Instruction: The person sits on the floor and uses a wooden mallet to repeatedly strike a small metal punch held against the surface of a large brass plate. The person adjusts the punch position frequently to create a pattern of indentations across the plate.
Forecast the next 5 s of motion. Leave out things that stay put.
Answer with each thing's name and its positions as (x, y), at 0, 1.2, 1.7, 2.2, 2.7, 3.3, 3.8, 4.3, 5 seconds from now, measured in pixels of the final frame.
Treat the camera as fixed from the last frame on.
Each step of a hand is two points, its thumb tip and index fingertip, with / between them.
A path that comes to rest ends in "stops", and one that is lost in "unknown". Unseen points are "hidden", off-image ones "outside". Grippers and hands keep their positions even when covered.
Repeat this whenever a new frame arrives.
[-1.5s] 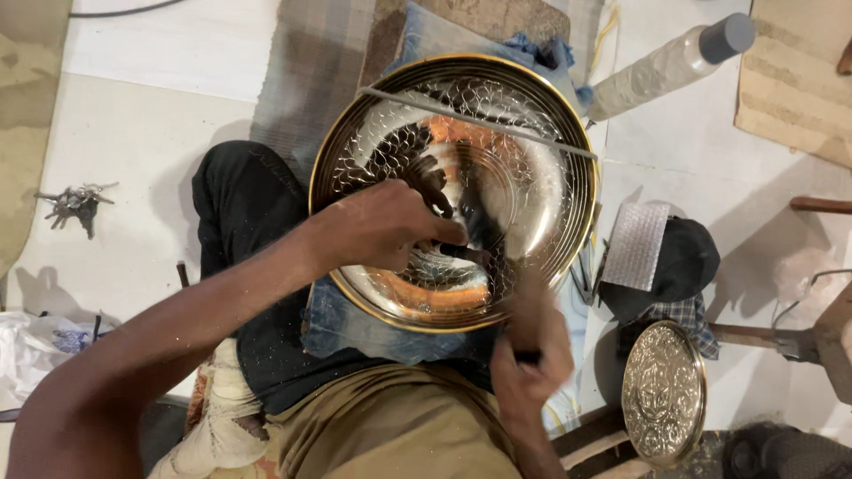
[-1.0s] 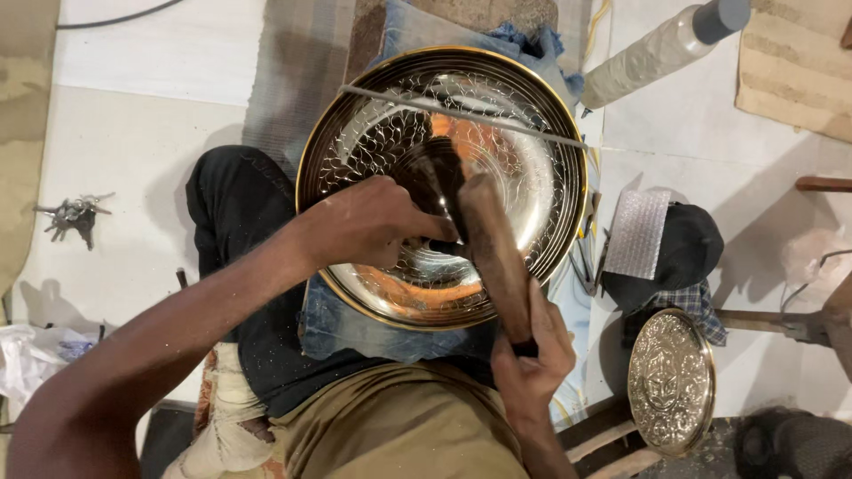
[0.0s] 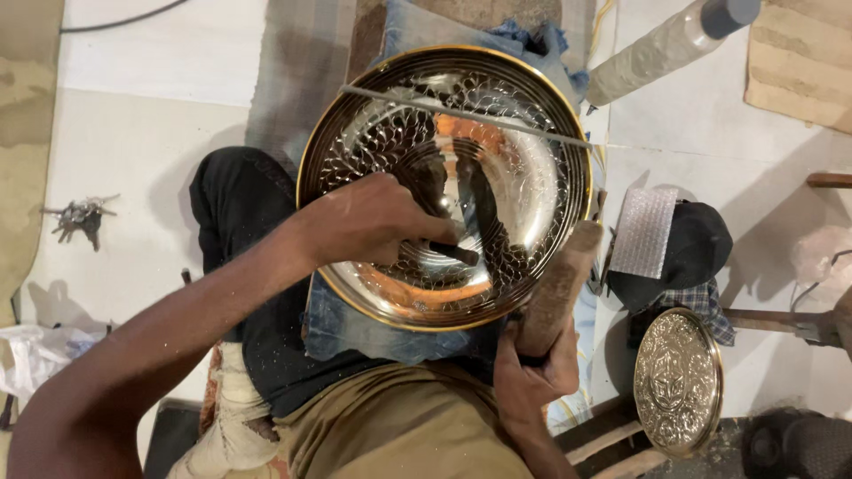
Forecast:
wooden mallet: (558, 293) (498, 264) (519, 281) (546, 279) (530, 276) (537, 280) (590, 255) (638, 176) (593, 241)
small metal punch: (451, 251) (443, 237) (449, 239) (448, 239) (448, 239) (444, 236) (361, 176) (359, 218) (435, 209)
large brass plate: (445, 188) (445, 188) (445, 188) (445, 188) (445, 188) (445, 188) (445, 188) (453, 203) (429, 200)
left hand: (401, 232)/(469, 234) (395, 229)/(463, 228) (391, 233)/(458, 228) (393, 227)/(459, 226) (390, 230)/(459, 225) (381, 223)/(461, 226) (382, 197)/(380, 191) (384, 251)/(378, 218) (423, 234)/(447, 200)
right hand: (519, 322)/(558, 294) (503, 328)/(527, 285) (509, 333)/(542, 293) (517, 318)/(577, 292) (519, 314)/(563, 291) (516, 320)/(563, 289) (516, 300)/(526, 296) (574, 230)/(581, 217) (521, 275)/(529, 280)

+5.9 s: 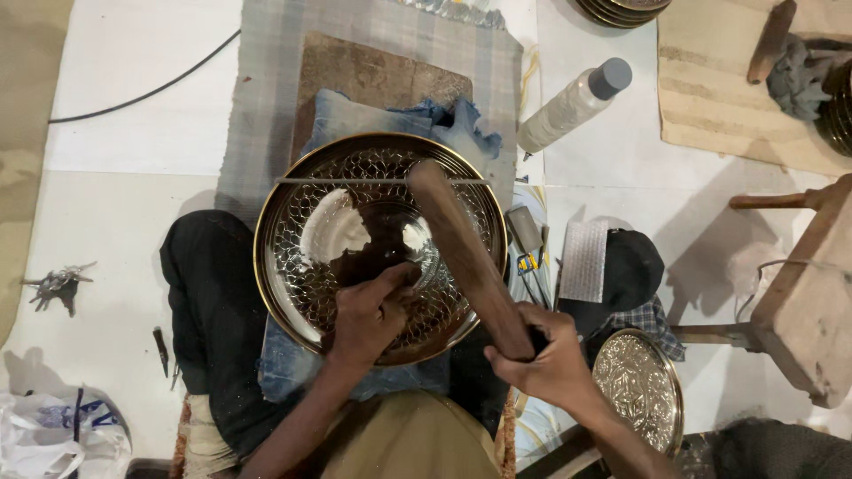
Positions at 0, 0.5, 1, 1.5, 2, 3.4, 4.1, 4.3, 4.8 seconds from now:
wooden mallet: (473, 262) (416, 265) (412, 256) (400, 266) (411, 257) (427, 253) (440, 245) (435, 252) (464, 239)
left hand: (390, 297)/(408, 264) (389, 292)/(406, 263) (387, 287)/(404, 271) (386, 297)/(404, 263) (387, 291)/(407, 262) (404, 289)/(420, 259) (395, 292)/(417, 265) (393, 295)/(421, 262) (416, 301)/(418, 268)
right hand: (489, 354)/(492, 327) (514, 321)/(508, 285) (514, 327)/(504, 290) (511, 326)/(492, 285) (508, 324)/(494, 278) (502, 320)/(497, 287) (490, 310)/(492, 280) (495, 321)/(494, 287) (488, 313)/(487, 278)

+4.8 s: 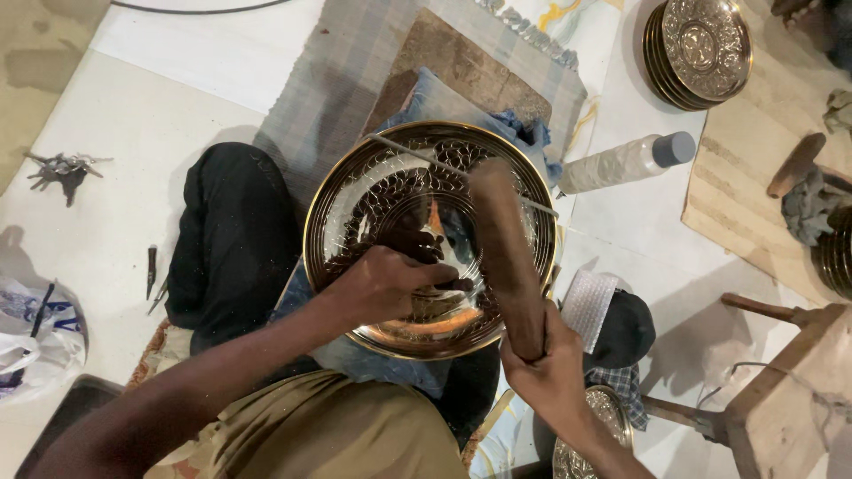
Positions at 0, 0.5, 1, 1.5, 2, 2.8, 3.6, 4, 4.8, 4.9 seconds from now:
wooden mallet: (509, 259) (494, 264) (466, 274) (511, 281) (500, 294) (533, 309) (515, 307) (506, 319) (470, 309) (504, 323)
small metal punch: (451, 285) (453, 288) (440, 292) (439, 293) (439, 293) (440, 294) (438, 294) (436, 294) (426, 294) (427, 295)
left hand: (443, 304)/(455, 273) (431, 298)/(456, 274) (403, 293)/(449, 277) (405, 297)/(448, 278) (395, 290)/(450, 278) (390, 290)/(450, 279) (387, 285)/(445, 281) (380, 280)/(442, 279) (372, 277)/(445, 279) (371, 279)/(439, 281)
right hand: (511, 337)/(521, 304) (502, 352)/(508, 322) (498, 353)/(507, 318) (488, 346)/(503, 329) (482, 362)/(498, 334) (478, 363)/(494, 343) (472, 360)/(489, 344) (463, 362)/(481, 349) (454, 366)/(476, 344) (450, 370)/(473, 344)

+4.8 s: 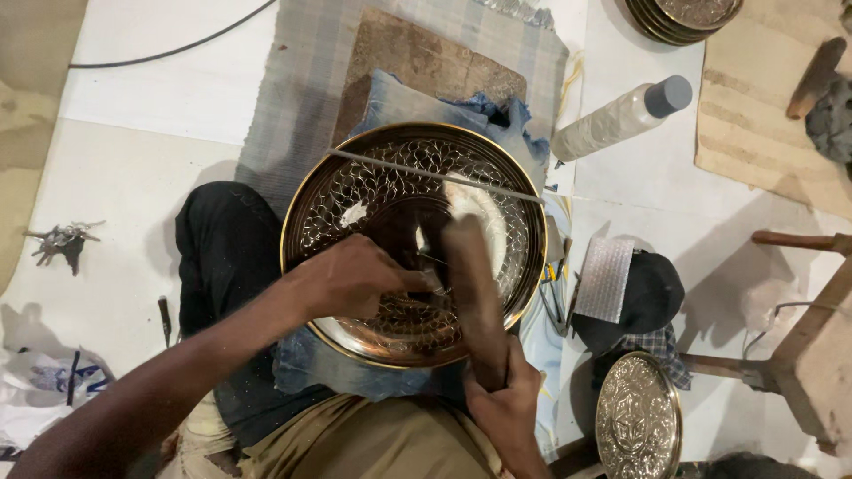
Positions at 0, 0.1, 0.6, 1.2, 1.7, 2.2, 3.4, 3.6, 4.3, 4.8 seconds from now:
wooden mallet: (477, 302) (514, 311) (458, 299) (469, 320) (471, 311) (514, 320) (450, 285) (462, 276) (497, 297) (495, 299)
small metal punch: (427, 297) (429, 297) (416, 300) (419, 305) (415, 303) (415, 299) (406, 289) stops
left hand: (369, 289)/(444, 277) (369, 291)/(438, 280) (366, 288)/(432, 286) (367, 291)/(434, 290) (360, 287)/(434, 287) (357, 287)/(421, 284) (351, 275)/(422, 275) (356, 276)/(425, 276) (346, 269)/(421, 274) (348, 267)/(425, 269)
right hand: (470, 363)/(488, 337) (467, 368)/(486, 337) (459, 376)/(476, 354) (446, 379)/(464, 358) (451, 369)/(474, 348) (447, 371)/(467, 341) (439, 359)/(463, 338) (442, 365)/(469, 332) (441, 352)/(463, 339) (437, 360)/(462, 329)

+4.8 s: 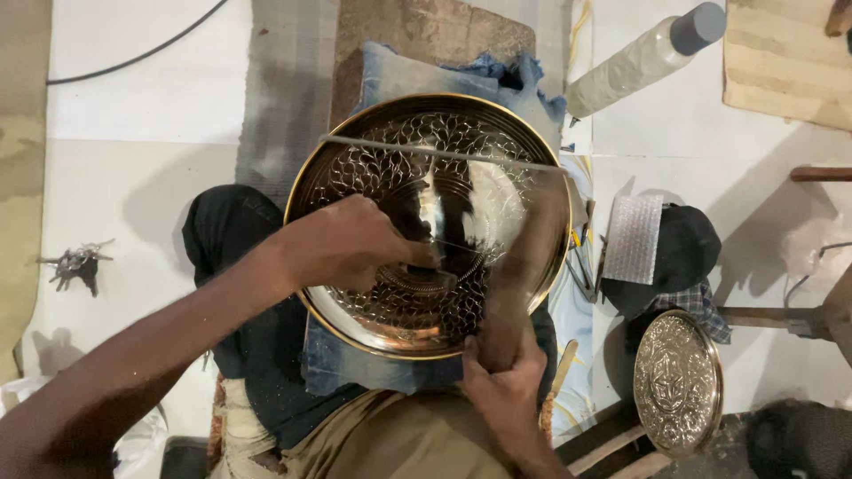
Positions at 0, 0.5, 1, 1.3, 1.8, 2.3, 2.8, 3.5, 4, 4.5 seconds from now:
wooden mallet: (522, 277) (463, 254) (476, 258) (549, 279) (600, 282) (629, 242) (573, 125) (499, 253) (453, 244) (454, 252)
small metal punch: (431, 274) (420, 266) (422, 267) (426, 269) (263, 220) (305, 266) (438, 244) (460, 279) hidden hidden
large brass plate: (429, 226) (429, 226) (429, 226) (429, 226) (429, 226) (434, 223) (443, 221) stops
left hand: (366, 262)/(447, 256) (370, 262)/(442, 256) (359, 254)/(440, 253) (358, 256)/(431, 254) (307, 236)/(287, 212) (338, 287)/(327, 283) (423, 264)/(455, 238) (422, 287)/(461, 260) (422, 285)/(449, 268) (419, 285)/(452, 252)
right hand: (468, 345)/(490, 311) (468, 339)/(488, 313) (468, 342)/(495, 309) (470, 333)/(492, 311) (508, 340)/(541, 323) (528, 312)/(548, 297) (579, 198)/(590, 170) (540, 356)/(549, 321) (562, 338)/(568, 301) (561, 341)/(560, 292)

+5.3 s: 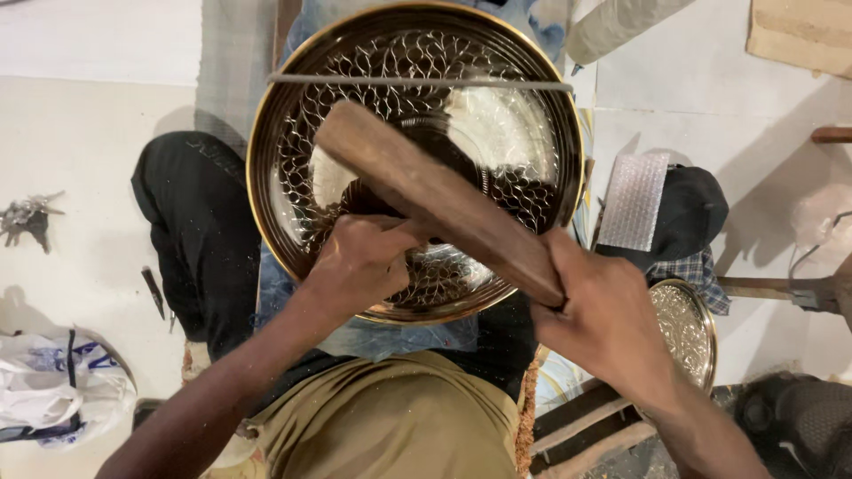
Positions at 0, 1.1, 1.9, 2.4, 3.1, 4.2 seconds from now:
wooden mallet: (439, 202) (543, 177) (492, 209) (596, 222) (628, 254) (622, 297)
small metal punch: hidden (452, 240) (450, 249) (451, 250) (455, 256) (441, 273)
left hand: (397, 245)/(445, 213) (396, 250)/(450, 216) (392, 250)/(452, 226) (390, 242)/(449, 230) (392, 237)/(456, 235) (386, 237)/(443, 247)
right hand: (537, 311)/(540, 264) (531, 292)/(550, 258) (524, 316)/(538, 284) (515, 308)/(533, 295) (507, 314)/(525, 306) (492, 327)/(500, 334)

